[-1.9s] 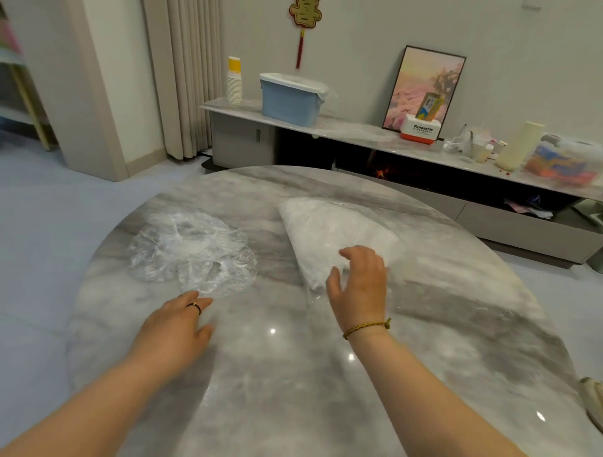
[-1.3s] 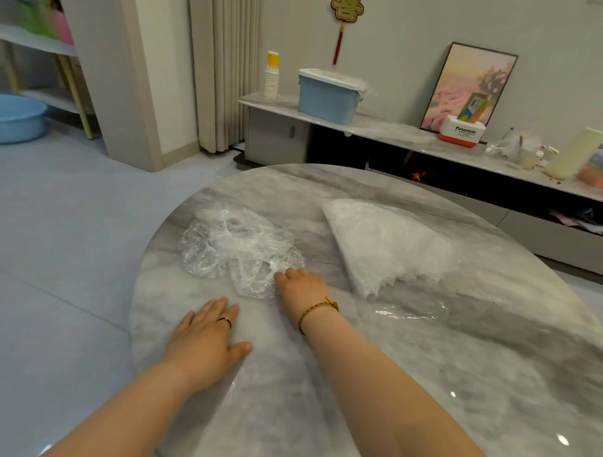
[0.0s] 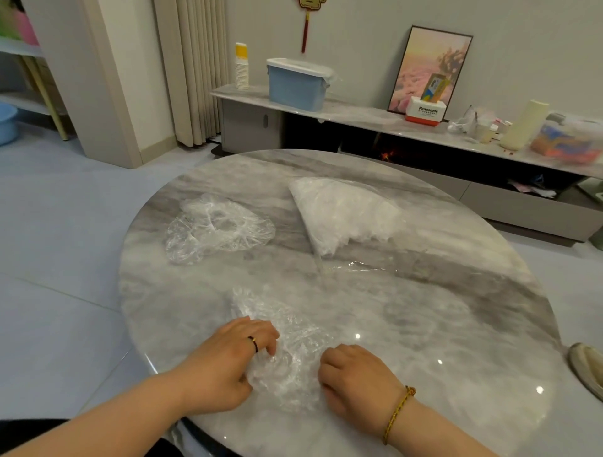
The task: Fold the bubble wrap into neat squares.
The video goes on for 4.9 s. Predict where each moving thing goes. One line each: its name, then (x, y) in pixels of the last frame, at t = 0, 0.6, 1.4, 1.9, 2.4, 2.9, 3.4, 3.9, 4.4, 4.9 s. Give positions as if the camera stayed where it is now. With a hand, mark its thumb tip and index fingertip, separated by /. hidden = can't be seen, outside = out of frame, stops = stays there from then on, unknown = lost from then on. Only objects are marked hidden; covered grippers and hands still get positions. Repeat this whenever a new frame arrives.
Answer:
clear elastic plastic cover: (285, 351) (312, 341) (302, 329) (306, 325) (307, 327) (303, 334) (308, 340) (310, 333) (280, 349) (295, 349)
left hand: (245, 382)/(274, 360) (296, 361)/(290, 347) (300, 389)/(302, 363) (281, 342)/(277, 353) (274, 330)/(269, 345) (268, 309)/(267, 288) (301, 349)/(294, 343) (306, 341)/(314, 294) (293, 312)/(297, 314) (282, 324)/(278, 321)
right hand: (330, 387)/(330, 396) (344, 387)/(349, 399) (350, 386)/(328, 379) (340, 363)/(330, 345) (338, 340)/(356, 359) (339, 319)/(350, 342) (316, 337)/(309, 324) (313, 335)/(309, 293) (306, 358)/(316, 363) (317, 383)/(302, 356)

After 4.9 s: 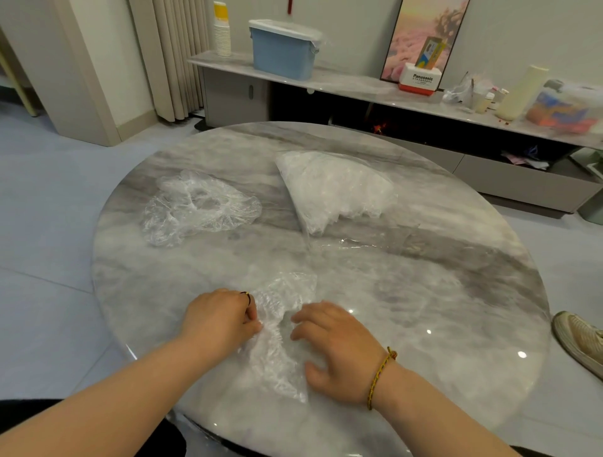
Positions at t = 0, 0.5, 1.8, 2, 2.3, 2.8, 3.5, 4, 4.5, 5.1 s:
clear elastic plastic cover: (280, 332) (289, 308) (293, 309) (292, 306) (292, 306) (289, 307) (354, 254) (361, 229) (327, 207) hidden
clear bag of folded plastic covers: (333, 190) (333, 190) (333, 190) (333, 190) (333, 190) (333, 190) (333, 190) (338, 189) (319, 196) (318, 195)
left hand: (268, 305)/(264, 303) (273, 332)/(289, 319) (291, 314)/(297, 266) (288, 312)/(293, 265) (289, 312)/(294, 265) (287, 302)/(275, 289) (311, 259)/(306, 240) (300, 239)/(295, 219) (275, 254)/(276, 229) (281, 249)/(278, 225)
right hand: (304, 366)/(289, 338) (305, 330)/(299, 336) (298, 305)/(289, 267) (302, 310)/(290, 265) (296, 302)/(291, 268) (305, 291)/(317, 262) (369, 254)/(370, 254) (371, 243)/(369, 227) (333, 202)/(334, 197) (341, 206)/(352, 201)

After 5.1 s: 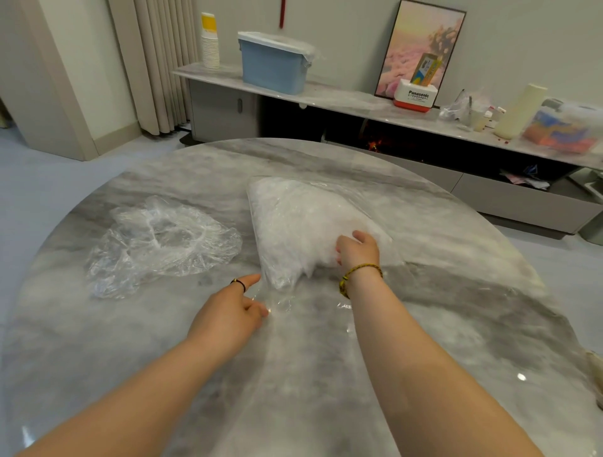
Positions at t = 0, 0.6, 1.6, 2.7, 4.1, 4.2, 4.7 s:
clear elastic plastic cover: (161, 246) (161, 246) (161, 246) (161, 246) (159, 294) (177, 329) (196, 416)
clear bag of folded plastic covers: (309, 228) (316, 235) (292, 220) (346, 247) stops
left hand: (262, 301)/(259, 267) (268, 315)/(250, 289) (270, 302)/(273, 308) (301, 316)/(294, 305) (135, 359)/(101, 276) (149, 385)/(142, 289) outside/(177, 455)
right hand: (337, 241)/(349, 233) (310, 280)/(334, 268) (297, 240)/(292, 225) (355, 277)/(348, 260) (201, 323)/(205, 326) (204, 374)/(206, 372) outside

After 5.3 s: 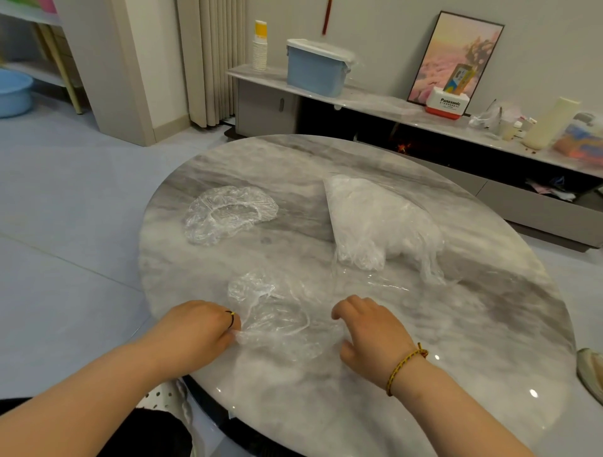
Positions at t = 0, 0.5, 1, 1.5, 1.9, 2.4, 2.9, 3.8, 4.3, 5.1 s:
clear elastic plastic cover: (278, 318) (280, 325) (291, 330) (294, 313) (288, 320) (304, 322) (304, 324) (277, 331) (291, 313) (299, 315)
left hand: (245, 321)/(251, 318) (236, 328)/(253, 316) (243, 348)/(246, 351) (258, 332)/(258, 335) (241, 290)/(223, 317) (308, 300)/(294, 294) (302, 325)/(306, 278) (268, 320)/(253, 321) (277, 316)/(288, 316) (284, 305)/(283, 286)
right hand: (342, 327)/(324, 309) (318, 358)/(301, 304) (334, 321)/(322, 319) (340, 319)/(343, 339) (334, 313)/(353, 335) (318, 324)/(310, 311) (307, 330)/(304, 292) (301, 358)/(293, 341) (290, 349)/(288, 345) (321, 298)/(332, 274)

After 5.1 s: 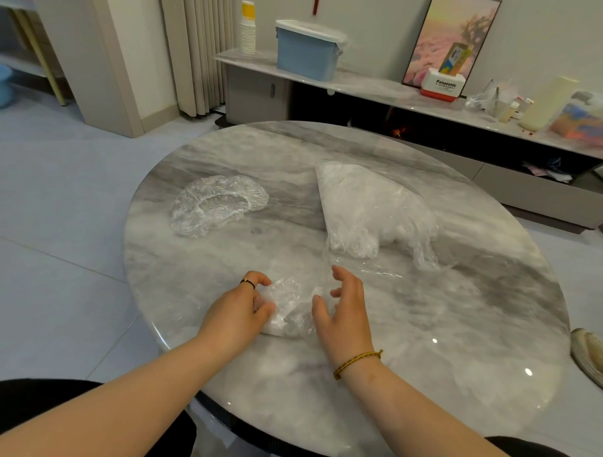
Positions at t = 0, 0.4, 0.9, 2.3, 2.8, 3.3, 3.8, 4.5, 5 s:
clear elastic plastic cover: (289, 306) (286, 315) (284, 314) (385, 239) (379, 236) hidden hidden hidden hidden
clear elastic plastic cover: (217, 204) (217, 204) (217, 204) (217, 204) (217, 204) (217, 204) (217, 204) (215, 207) (233, 199)
left hand: (274, 297)/(273, 277) (271, 322)/(277, 320) (278, 307)/(279, 292) (350, 269)/(337, 249) (336, 261)/(328, 242) (358, 281)/(366, 266) (255, 248)/(252, 224) (213, 265)/(200, 233) (184, 231)/(191, 220)
right hand: (312, 288)/(323, 263) (287, 327)/(286, 285) (290, 321)/(283, 278) (397, 242)/(395, 240) (401, 226)/(398, 213) (401, 239)/(399, 228) (354, 224)/(349, 217) (252, 196)/(266, 201) (264, 182)/(267, 183)

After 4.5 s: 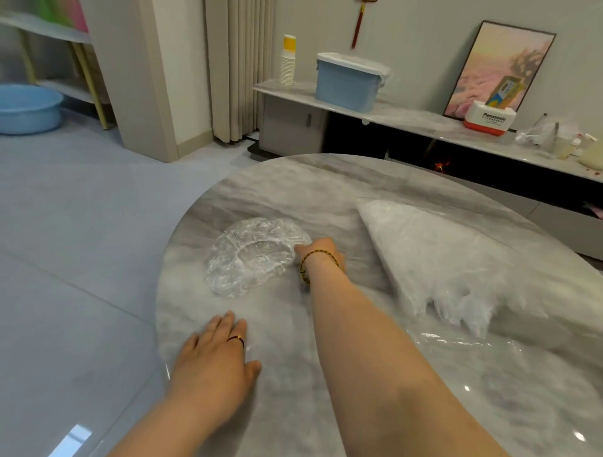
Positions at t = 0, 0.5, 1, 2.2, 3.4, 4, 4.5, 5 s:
clear elastic plastic cover: (256, 253) (285, 256) (382, 410) (366, 345) (355, 376) (387, 398) (371, 400) (371, 393)
left hand: (259, 340)/(244, 295) (231, 301)/(238, 283) (355, 350)/(326, 307) (316, 377)/(347, 410) (312, 377)/(297, 400) (379, 398)/(360, 387) (385, 427)/(364, 342) (383, 425)/(366, 345)
right hand: (300, 245)/(313, 249) (323, 238)/(330, 242) (353, 301)/(371, 311) (434, 344)/(417, 338) (422, 368)/(426, 390) (433, 387)/(427, 375) (394, 375)/(378, 347) (398, 381)/(374, 384)

